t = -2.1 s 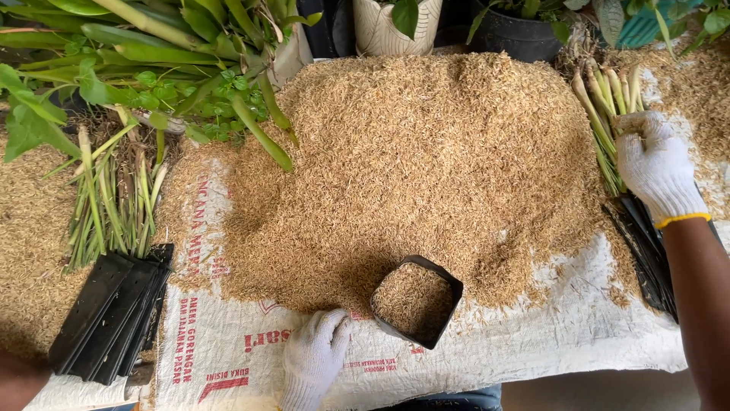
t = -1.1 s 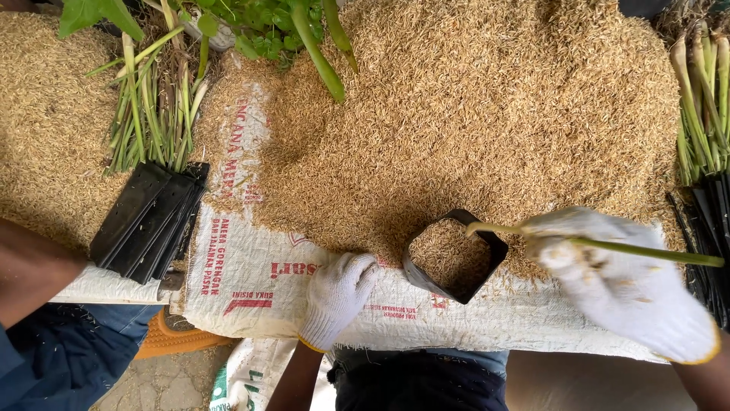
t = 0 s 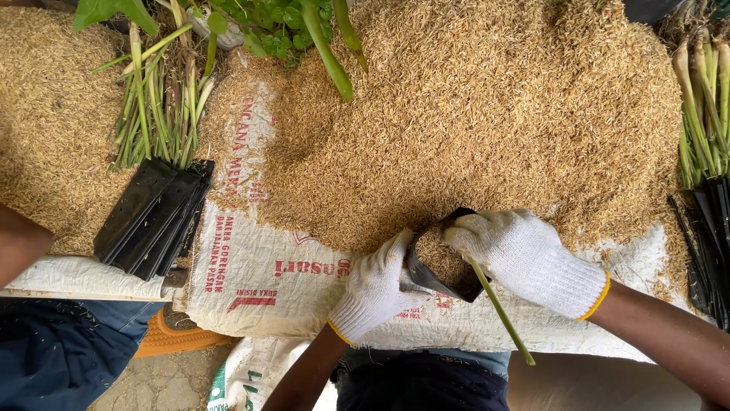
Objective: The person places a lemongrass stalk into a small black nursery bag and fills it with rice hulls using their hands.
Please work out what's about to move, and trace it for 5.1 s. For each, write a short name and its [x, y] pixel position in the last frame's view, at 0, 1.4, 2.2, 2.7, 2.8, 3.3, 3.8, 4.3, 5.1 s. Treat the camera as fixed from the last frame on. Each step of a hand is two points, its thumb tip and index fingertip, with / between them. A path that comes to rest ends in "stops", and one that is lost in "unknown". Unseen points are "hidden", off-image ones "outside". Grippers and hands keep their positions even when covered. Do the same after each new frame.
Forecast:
lemongrass stalk: [488, 291] [481, 257] [483, 261] [478, 255] [478, 255] [481, 261] [479, 262] [480, 263] [475, 259]
left hand: [436, 298]/[406, 232] [430, 297]/[409, 235] [479, 264]/[488, 249] [482, 266]/[480, 248] [479, 264]/[481, 247] [478, 268]/[479, 250] [468, 272]/[477, 254] [472, 272]/[480, 254] [472, 260]/[473, 252]
right hand: [458, 248]/[453, 242] [468, 260]/[452, 252] [472, 251]/[470, 238] [480, 232]/[500, 224] [487, 230]/[510, 233] [546, 161]/[576, 119] [479, 225]/[515, 172] [495, 226]/[497, 184] [502, 238]/[490, 181]

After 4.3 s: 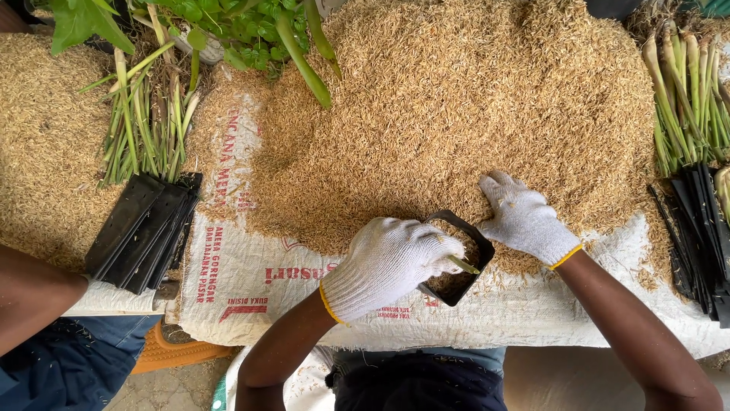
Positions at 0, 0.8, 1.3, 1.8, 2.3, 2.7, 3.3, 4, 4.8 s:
lemongrass stalk: [460, 263] [454, 259] [442, 260] [442, 261] [443, 263] [442, 262] [450, 269] [446, 261] [445, 260]
left hand: [452, 272]/[459, 253] [452, 260]/[452, 252] [441, 262]/[444, 252] [440, 265]/[445, 252] [442, 266]/[445, 254] [443, 265]/[445, 254] [446, 277]/[443, 262] [447, 269]/[448, 256] [446, 273]/[441, 260]
right hand: [481, 226]/[480, 184] [481, 237]/[466, 183] [457, 267]/[423, 205] [458, 268]/[426, 207] [457, 260]/[421, 232] [467, 235]/[461, 217] [453, 257]/[432, 245] [463, 248]/[461, 210] [455, 246]/[455, 237]

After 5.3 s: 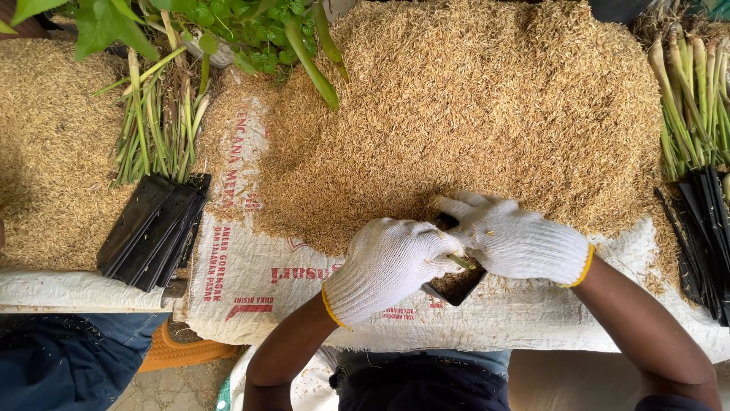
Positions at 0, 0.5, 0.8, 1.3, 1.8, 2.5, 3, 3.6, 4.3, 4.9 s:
lemongrass stalk: [459, 260] [458, 259] [457, 261] [452, 253] [455, 251] [473, 266] [469, 262] [461, 260] [462, 265] [464, 268]
left hand: [451, 274]/[449, 256] [456, 274]/[454, 256] [453, 264]/[456, 253] [461, 265]/[459, 246] [459, 270]/[466, 237] [475, 279]/[486, 253] [466, 277]/[475, 253] [463, 271]/[469, 252] [460, 281]/[468, 257] [467, 282]/[471, 258]
right hand: [460, 251]/[443, 237] [475, 257]/[458, 248] [478, 272]/[444, 211] [530, 232]/[529, 189] [489, 251]/[515, 196] [477, 249]/[482, 194] [497, 233]/[493, 197] [457, 272]/[431, 226] [466, 272]/[449, 230] [433, 286]/[417, 230]

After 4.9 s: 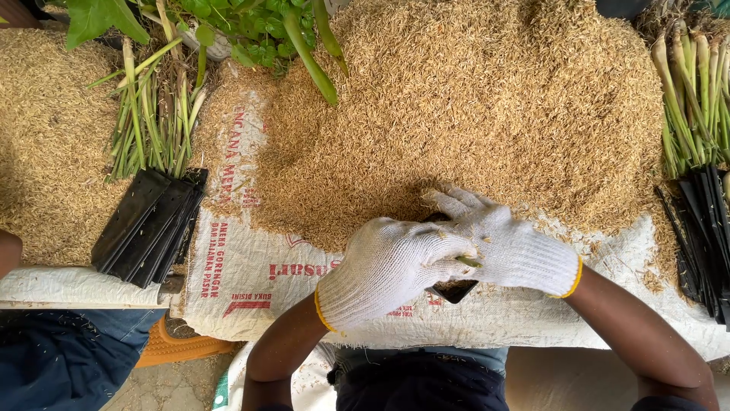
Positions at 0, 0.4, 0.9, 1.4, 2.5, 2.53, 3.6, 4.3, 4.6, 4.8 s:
right hand: [433, 279]/[417, 223] [469, 263]/[456, 235] [444, 288]/[436, 211] [462, 285]/[438, 231] [467, 250]/[424, 233] [463, 252]/[426, 234] [466, 272]/[447, 241] [470, 267]/[451, 234] [470, 283]/[435, 235] [472, 279]/[441, 240]

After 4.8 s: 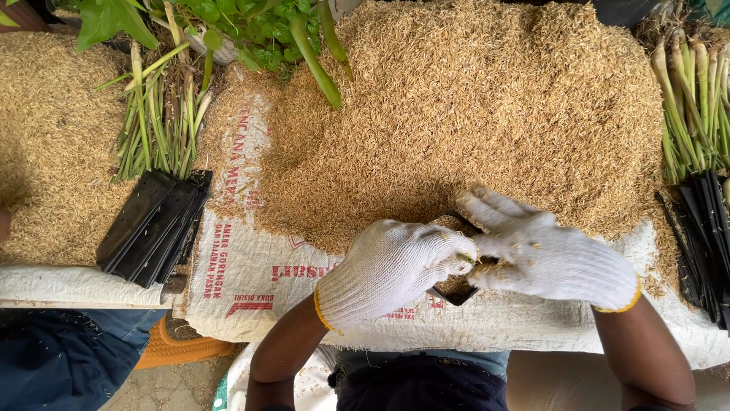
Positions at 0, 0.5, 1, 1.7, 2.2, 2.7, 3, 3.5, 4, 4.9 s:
left hand: [464, 270]/[471, 257] [463, 268]/[475, 254] [473, 273]/[474, 248] [464, 267]/[474, 246] [469, 266]/[475, 249] [469, 268]/[478, 240] [471, 265]/[472, 248] stops
right hand: [474, 282]/[443, 243] [469, 281]/[447, 250] [535, 238]/[532, 189] [460, 256]/[489, 185] [478, 234]/[479, 193] [487, 213]/[494, 178] [486, 237]/[491, 179] [449, 261]/[439, 212] [461, 268]/[435, 214] [465, 256]/[455, 231]

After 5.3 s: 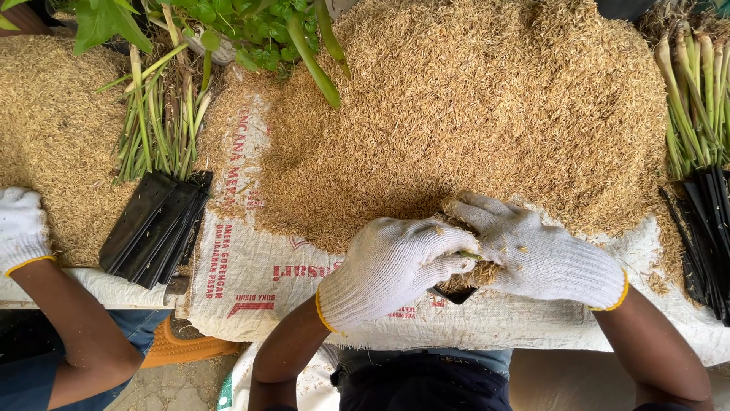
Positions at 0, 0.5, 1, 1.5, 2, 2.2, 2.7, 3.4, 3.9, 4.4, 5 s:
lemongrass stalk: [467, 255] [465, 253] [464, 254] [464, 253] [465, 253] [463, 253] [467, 257] [445, 243] [462, 255] [474, 256] [466, 250]
left hand: [471, 264]/[474, 247] [469, 264]/[470, 248] [471, 263]/[472, 246] [466, 263]/[470, 248] [468, 262]/[471, 248] [466, 263]/[471, 248] [469, 265]/[472, 249] [437, 250]/[457, 234] [464, 265]/[470, 248] [471, 265]/[478, 246] [468, 260]/[472, 247]
right hand: [461, 281]/[436, 238] [478, 257]/[462, 224] [473, 280]/[441, 240] [473, 303]/[448, 269] [451, 284]/[432, 222] [464, 290]/[430, 265] [478, 278]/[448, 235] [490, 240]/[472, 219] [508, 259]/[490, 196] [480, 240]/[469, 205] [481, 233]/[467, 190]

